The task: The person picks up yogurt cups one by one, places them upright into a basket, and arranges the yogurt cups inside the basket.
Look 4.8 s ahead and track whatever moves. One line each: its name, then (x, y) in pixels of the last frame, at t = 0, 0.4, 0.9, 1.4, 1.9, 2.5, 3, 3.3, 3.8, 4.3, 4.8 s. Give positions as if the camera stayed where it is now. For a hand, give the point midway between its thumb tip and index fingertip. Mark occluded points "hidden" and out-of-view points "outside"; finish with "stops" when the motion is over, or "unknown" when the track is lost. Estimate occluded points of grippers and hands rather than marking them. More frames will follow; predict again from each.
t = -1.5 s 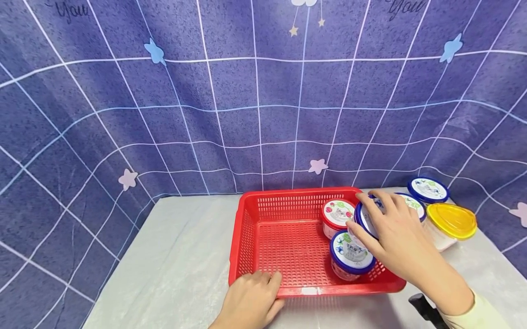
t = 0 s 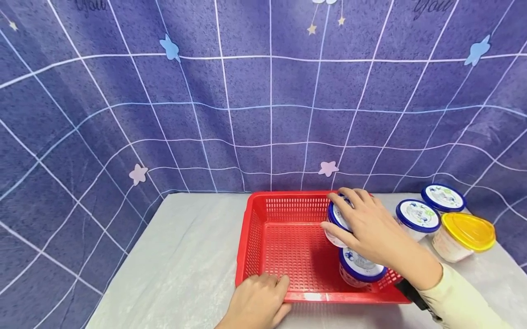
yogurt cup with blue-rimmed lid: (340, 219) (334, 217) (328, 214) (316, 211) (309, 218) (306, 222) (308, 224) (308, 225) (308, 225) (312, 223) (312, 223)
right hand: (320, 210) (313, 206) (306, 205) (294, 204) (287, 211) (284, 219) (287, 223) (287, 225) (289, 223) (300, 219) (313, 217)

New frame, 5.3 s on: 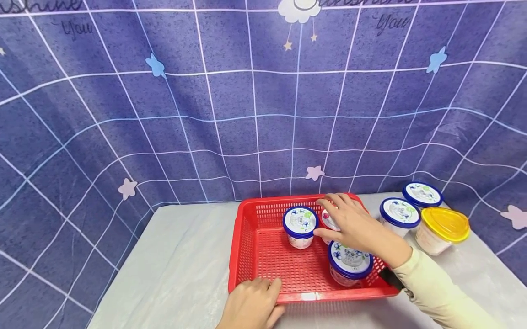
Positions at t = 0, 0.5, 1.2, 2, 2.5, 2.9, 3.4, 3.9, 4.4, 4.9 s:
right hand: (310, 215) (324, 210) (357, 210) (393, 194) (406, 194) (415, 200) (426, 204) (426, 207) (425, 209) (428, 203)

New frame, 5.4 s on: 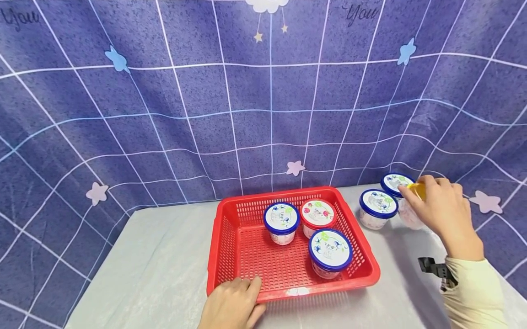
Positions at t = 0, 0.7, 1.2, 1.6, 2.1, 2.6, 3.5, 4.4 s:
yogurt cup with yellow lid: (418, 203) (413, 197) (406, 197) (398, 200) (377, 206) (350, 216) (293, 239) (281, 254)
right hand: (405, 187) (401, 181) (391, 183) (381, 189) (361, 197) (331, 209) (271, 240) (256, 261)

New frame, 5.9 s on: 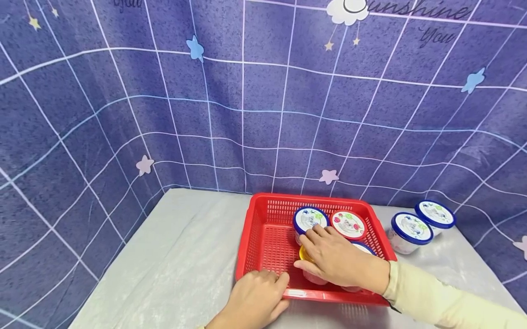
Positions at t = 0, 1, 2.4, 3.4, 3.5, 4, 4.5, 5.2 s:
right hand: (292, 253) (296, 245) (330, 246) (379, 215) (380, 214) (390, 210) (396, 207) (393, 212)

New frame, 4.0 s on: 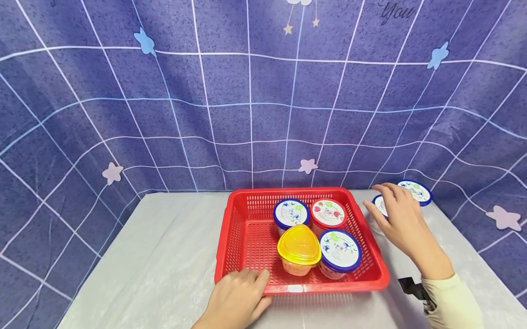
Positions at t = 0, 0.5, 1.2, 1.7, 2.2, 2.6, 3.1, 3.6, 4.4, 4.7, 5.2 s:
yogurt cup with blue-rimmed lid: (386, 212) (386, 212) (386, 212) (386, 215) (386, 216) (386, 216) (390, 210) (391, 203) (358, 204) (335, 203) (312, 198)
right hand: (365, 197) (372, 193) (370, 198) (370, 202) (373, 203) (373, 203) (376, 195) (376, 191) (343, 193) (325, 193) (304, 189)

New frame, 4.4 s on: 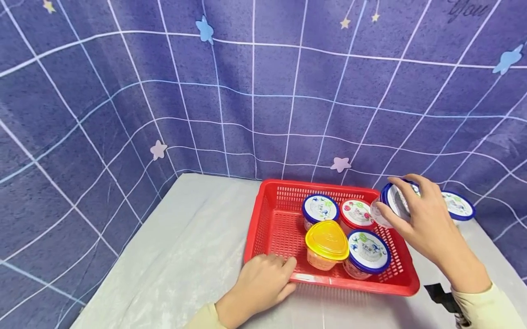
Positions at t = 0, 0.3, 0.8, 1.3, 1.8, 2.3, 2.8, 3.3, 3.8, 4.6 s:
yogurt cup with blue-rimmed lid: (397, 203) (375, 198) (354, 192) (332, 189) (305, 187) (281, 191) (271, 194) (273, 200) (270, 207) (272, 210)
right hand: (378, 194) (359, 191) (338, 185) (317, 182) (292, 183) (270, 188) (258, 194) (258, 200) (256, 206) (263, 207)

